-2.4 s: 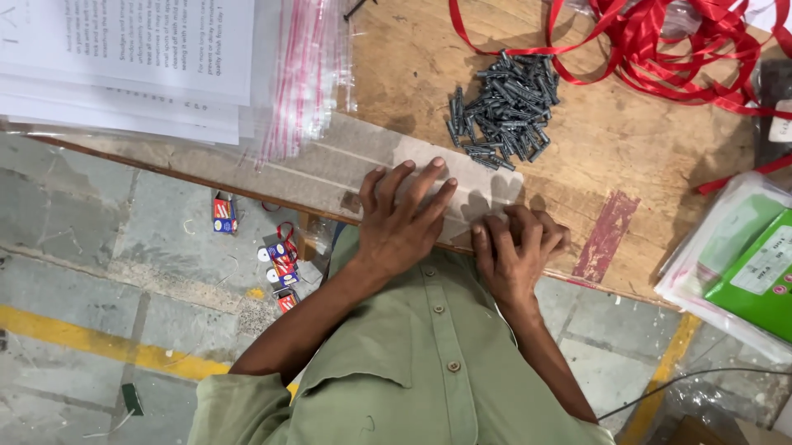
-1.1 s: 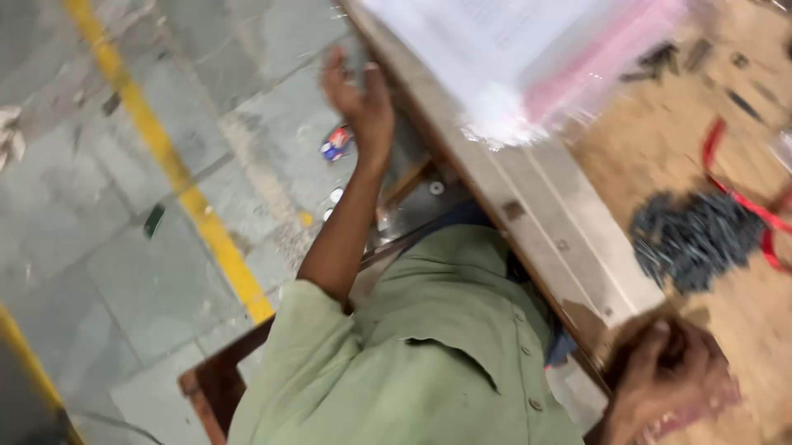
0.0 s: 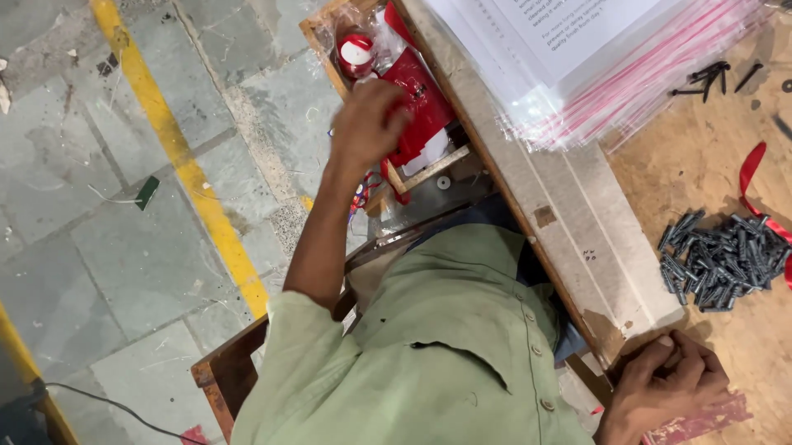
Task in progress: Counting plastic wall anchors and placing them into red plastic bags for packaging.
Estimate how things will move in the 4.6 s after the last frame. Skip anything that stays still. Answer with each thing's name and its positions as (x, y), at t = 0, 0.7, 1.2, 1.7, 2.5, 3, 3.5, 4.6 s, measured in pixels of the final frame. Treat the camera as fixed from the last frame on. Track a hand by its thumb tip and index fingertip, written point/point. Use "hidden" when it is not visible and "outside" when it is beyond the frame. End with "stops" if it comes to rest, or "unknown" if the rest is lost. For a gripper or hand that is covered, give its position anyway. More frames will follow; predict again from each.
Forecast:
stack of red plastic bags: (421, 105) (421, 105) (413, 87) (413, 83) (658, 34) (667, 51) (638, 72) (638, 72)
red HARDWARE plastic bag: hidden hidden hidden hidden hidden (655, 40) (673, 14) (678, 243)
left hand: (394, 114)/(388, 86) (387, 100)/(400, 89) (384, 106)/(394, 94) (372, 60)/(375, 38) (634, 93)/(668, 70) (620, 72)/(629, 25) (637, 14)/(635, 29) (617, 241)/(627, 207)
right hand: (666, 348)/(670, 341) (661, 345)/(666, 337) (660, 343)/(666, 338) (663, 344)/(670, 337) (665, 338)/(674, 336) (663, 341)/(674, 334) (671, 348)/(686, 344) (744, 279)/(743, 273)

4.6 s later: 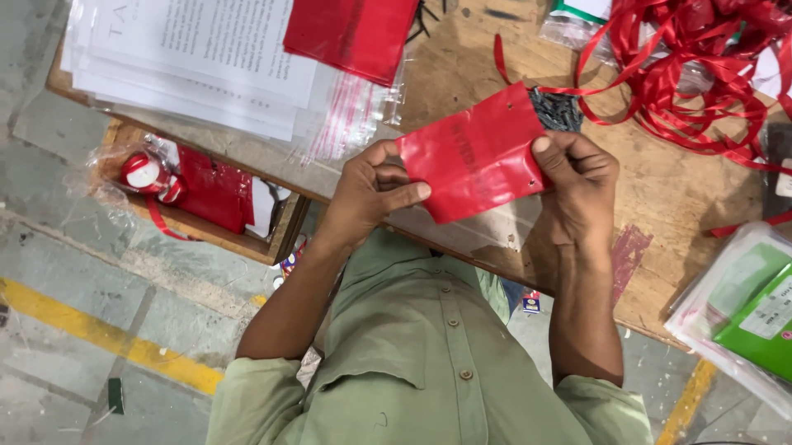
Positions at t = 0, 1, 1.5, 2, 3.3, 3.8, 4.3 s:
red HARDWARE plastic bag: (473, 153) (450, 192) (449, 202) (454, 201) (458, 195) (462, 197) (449, 170)
left hand: (426, 189)/(420, 152) (455, 201)/(437, 156) (466, 265)/(430, 144) (470, 235)/(428, 135) (455, 229)/(430, 141) (460, 230)/(438, 143) (441, 198)/(428, 120)
right hand: (538, 146)/(536, 140) (475, 193)/(479, 174) (469, 190)/(469, 189) (469, 194)/(469, 187) (613, 224)/(619, 216) (616, 229)/(623, 223) (619, 230)/(626, 220)

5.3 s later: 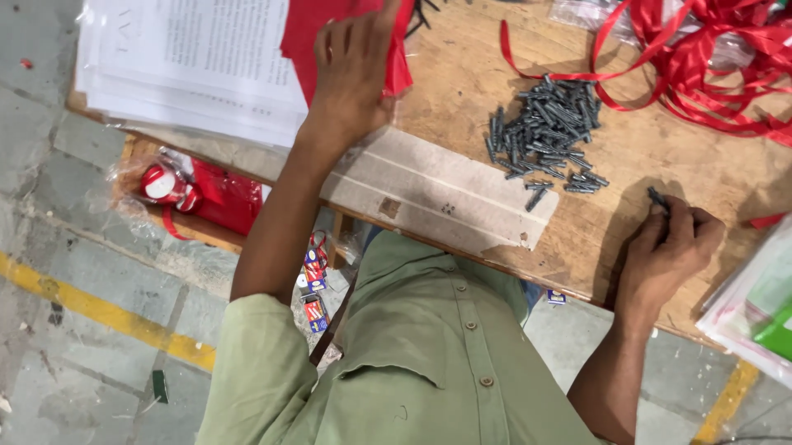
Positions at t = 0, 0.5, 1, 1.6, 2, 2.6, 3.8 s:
red HARDWARE plastic bag: (353, 56) (381, 70) stops
large pile of grey wall anchors: (547, 130) (547, 130) (547, 130) (547, 130) (547, 130) (547, 130) (527, 98)
small bunch of grey wall anchors: (657, 199) (600, 237) (498, 234) (486, 220) (477, 215) hidden hidden
left hand: (390, 92)/outside (526, 246)/(525, 185) (483, 203)/(516, 194) (445, 190)/(504, 177) (438, 184)/(496, 176) (637, 245)/(649, 210) (515, 164)/(539, 121)
right hand: (659, 223)/(666, 206) (599, 247)/(600, 231) (534, 239)/(539, 228) (571, 218)/(579, 197) (581, 225)/(586, 213) (640, 243)/(619, 202) (524, 108)/(548, 66)

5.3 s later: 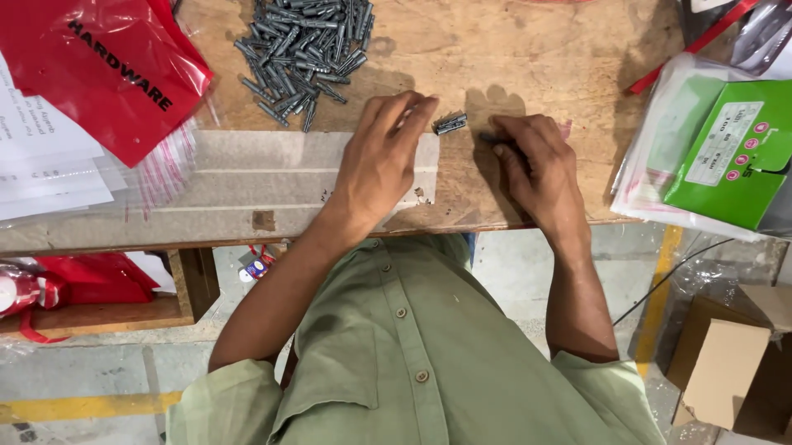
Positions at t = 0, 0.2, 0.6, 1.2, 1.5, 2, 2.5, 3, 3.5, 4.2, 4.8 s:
small bunch of grey wall anchors: (450, 124) (452, 122) (449, 130) (448, 131) (449, 130) (449, 134) (489, 136) (527, 138) stops
small bunch of grey wall anchors: hidden hidden hidden hidden hidden hidden hidden hidden (299, 142) (305, 160) (308, 166)
left hand: (417, 134)/(434, 96) (428, 138)/(447, 95) (429, 138)/(444, 95) (433, 142)/(446, 103) (434, 142)/(447, 102) (425, 136)/(427, 87) (394, 125)/(386, 91) (283, 153)/(271, 133) (313, 155)/(287, 132) (312, 179)/(291, 152) (314, 181)/(287, 153)
right hand: (501, 151)/(500, 114) (486, 155)/(494, 102) (466, 147)/(465, 104) (466, 148)/(459, 131) (479, 154)/(468, 129) (456, 171)/(462, 94) (442, 209)/(452, 121) (428, 158)/(424, 128) (348, 136)/(341, 122) (375, 151)/(366, 139) (347, 183)/(325, 142)

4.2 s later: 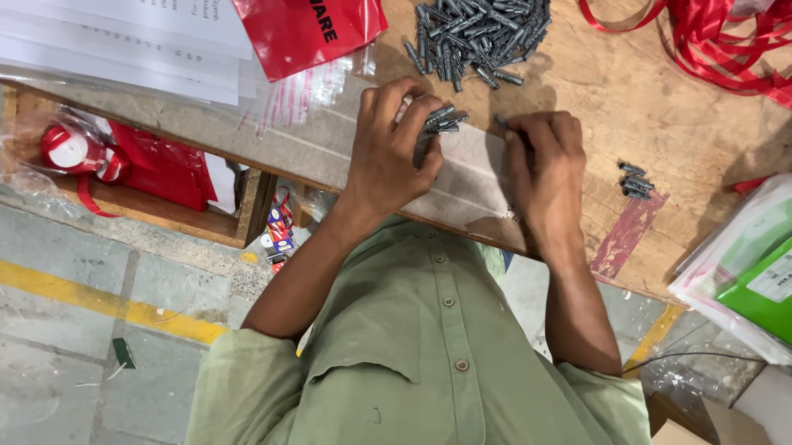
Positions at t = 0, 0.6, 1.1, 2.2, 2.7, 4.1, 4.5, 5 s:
small bunch of grey wall anchors: (443, 120) (444, 127) (448, 130) (445, 137) (457, 154) (509, 181) (609, 198) (616, 188)
left hand: (436, 141)/(437, 106) (438, 144)/(435, 106) (435, 150)/(438, 115) (440, 159)/(436, 117) (447, 174)/(448, 133) (444, 169)/(452, 124) (448, 170)/(453, 127) (390, 114)/(399, 82)
right hand: (512, 138)/(511, 123) (470, 158)/(478, 110) (472, 158)/(491, 96) (468, 160)/(497, 94) (478, 173)/(508, 111) (505, 217)/(500, 175) (572, 215)/(578, 192) (505, 166)/(506, 129)

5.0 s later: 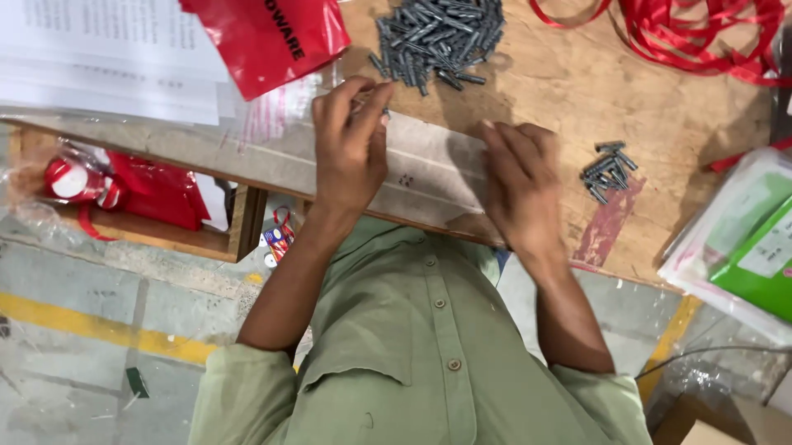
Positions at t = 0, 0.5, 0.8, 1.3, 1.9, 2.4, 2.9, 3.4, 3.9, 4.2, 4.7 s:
a few grey wall anchors: hidden (401, 118) (422, 139) (431, 141) (433, 147) (429, 154) (560, 208) (593, 195) stops
grey wall anchor: hidden hidden hidden hidden hidden hidden hidden (486, 83) (481, 94) (506, 117) (541, 216)
left hand: (380, 119)/(385, 88) (387, 120)/(392, 108) (400, 137)/(408, 133) (416, 151)/(422, 128) (416, 151)/(416, 137) (417, 157)/(412, 127) (434, 153)/(435, 124) (421, 153)/(419, 124) (421, 156)/(419, 128) (422, 155)/(420, 129) (424, 148)/(425, 124)
right hand: (493, 162)/(490, 126) (437, 100)/(443, 85) (455, 138)/(459, 129) (457, 145)/(456, 127) (436, 160)/(437, 134) (437, 172)/(435, 151) (568, 223)/(577, 208) (494, 121)/(505, 92) (487, 108)/(490, 88) (514, 140)/(512, 117) (544, 234)/(548, 215)

